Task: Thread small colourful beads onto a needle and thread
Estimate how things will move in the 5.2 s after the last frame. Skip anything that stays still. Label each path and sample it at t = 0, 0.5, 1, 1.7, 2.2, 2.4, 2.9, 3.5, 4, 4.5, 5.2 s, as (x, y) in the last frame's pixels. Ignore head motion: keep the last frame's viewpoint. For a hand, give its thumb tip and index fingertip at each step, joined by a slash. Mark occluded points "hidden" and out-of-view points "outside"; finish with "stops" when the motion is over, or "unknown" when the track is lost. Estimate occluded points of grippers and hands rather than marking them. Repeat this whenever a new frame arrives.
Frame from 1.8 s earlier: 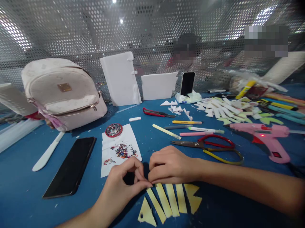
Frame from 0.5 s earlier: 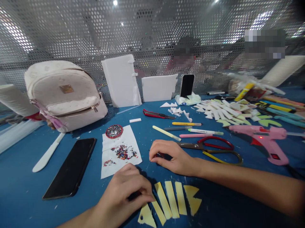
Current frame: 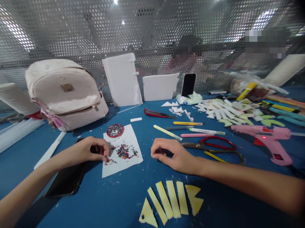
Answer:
thin needle with thread: (151, 157) (151, 158) (150, 158) (150, 157) (154, 155) (153, 154) (151, 154) (151, 156) (150, 159) (148, 163) (148, 174)
left hand: (108, 157)/(106, 158) (108, 156)/(107, 160) (109, 157)/(109, 159) (116, 147)/(113, 151) (137, 167)/(135, 167) (138, 169)/(135, 169) (139, 169)/(135, 171) (138, 168)/(137, 169) (135, 164)/(136, 166) (134, 164)/(136, 168) (150, 174)/(144, 178)
right hand: (153, 155)/(154, 158) (153, 156)/(153, 159) (153, 156)/(153, 160) (153, 154)/(154, 157) (158, 153)/(159, 154) (157, 151)/(158, 153) (156, 151)/(157, 153) (155, 153)/(157, 155) (155, 157)/(156, 160) (154, 161)/(155, 164) (153, 176)/(150, 174)

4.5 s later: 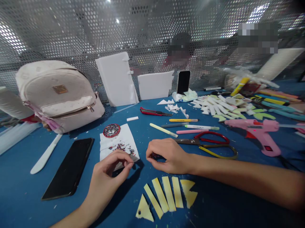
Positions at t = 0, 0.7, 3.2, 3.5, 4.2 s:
thin needle with thread: (143, 160) (144, 171) stops
left hand: (130, 162)/(132, 166) (146, 171)/(140, 175) unknown
right hand: (150, 158)/(150, 161) (148, 173)/(146, 171) (147, 168)/(147, 170) stops

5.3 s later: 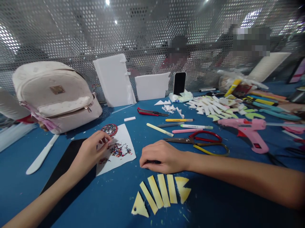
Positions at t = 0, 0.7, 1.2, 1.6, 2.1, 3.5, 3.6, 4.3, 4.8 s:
thin needle with thread: (140, 167) (141, 155) (140, 156) (140, 156) (140, 157) (139, 161) stops
left hand: (110, 142)/(110, 143) (127, 163)/(126, 163) (128, 165)/(128, 163) (128, 165)/(128, 163) (128, 166)/(129, 163) (129, 164)/(130, 162) (130, 165)/(130, 162) (136, 163)/(137, 158) (134, 164)/(136, 168)
right hand: (144, 165)/(144, 169) (144, 153)/(145, 155) (145, 153)/(145, 156) (145, 154)/(145, 156) (144, 153)/(144, 157) (146, 158)/(145, 161) (145, 159)/(145, 162) (142, 160)/(142, 162) (142, 161)/(143, 161)

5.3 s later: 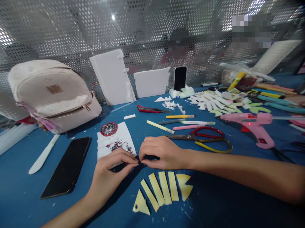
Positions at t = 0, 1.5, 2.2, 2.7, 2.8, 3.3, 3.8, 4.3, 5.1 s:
thin needle with thread: (140, 162) (143, 152) (142, 152) (141, 153) (140, 154) (142, 153) (142, 152) (141, 152) (139, 163)
left hand: (135, 161)/(138, 167) (130, 159)/(128, 153) (131, 160)/(129, 154) (131, 160)/(129, 154) (130, 159)/(129, 154) (130, 159)/(129, 154) (130, 160)/(128, 155) (130, 159)/(129, 155) (134, 163)/(134, 160)
right hand: (143, 160)/(143, 162) (146, 148)/(148, 151) (146, 149)/(147, 151) (146, 150)/(146, 153) (145, 151)/(146, 155) (147, 150)/(147, 153) (147, 150)/(147, 152) (147, 150)/(146, 152) (142, 163)/(142, 162)

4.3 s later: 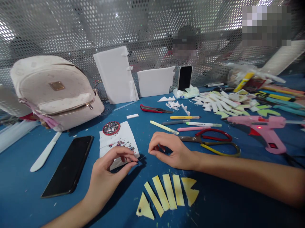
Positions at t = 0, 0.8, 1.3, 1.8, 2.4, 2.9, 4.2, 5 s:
thin needle with thread: (146, 154) (143, 165) (144, 168) (146, 165) (148, 160) stops
left hand: (133, 161)/(132, 156) (138, 164)/(138, 161) (143, 165)/(142, 159) (143, 164)/(143, 159) (140, 166)/(142, 161) (140, 166)/(142, 162) (136, 166)/(137, 162) (138, 166)/(138, 164)
right hand: (151, 152)/(151, 154) (146, 165)/(146, 164) (145, 168)/(146, 166) (150, 162)/(149, 166) (153, 160)/(151, 162) (149, 159)/(146, 162) (152, 157)/(152, 158) (151, 156)/(150, 157)

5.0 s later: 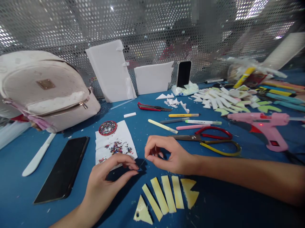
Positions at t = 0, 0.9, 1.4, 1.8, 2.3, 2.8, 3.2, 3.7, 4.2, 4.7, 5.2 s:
thin needle with thread: (143, 162) (143, 165) (143, 160) (142, 161) (141, 162) (140, 165) (140, 166) (141, 159) stops
left hand: (135, 169)/(135, 167) (134, 167)/(135, 166) (131, 166)/(133, 168) (130, 165)/(134, 169) (131, 165)/(135, 169) (132, 163)/(134, 162) (135, 165)/(136, 163) (132, 169)/(135, 172) (122, 159)/(125, 160) (121, 154)/(126, 155) (102, 128)/(106, 129)
right hand: (148, 158)/(148, 159) (148, 161)/(147, 166) (148, 155)/(147, 160) (147, 156)/(146, 160) (146, 158)/(146, 161) (143, 166)/(143, 164) (143, 164)/(143, 166) (144, 158)/(142, 160) (143, 157)/(143, 158) (143, 154)/(143, 157) (144, 155)/(144, 159)

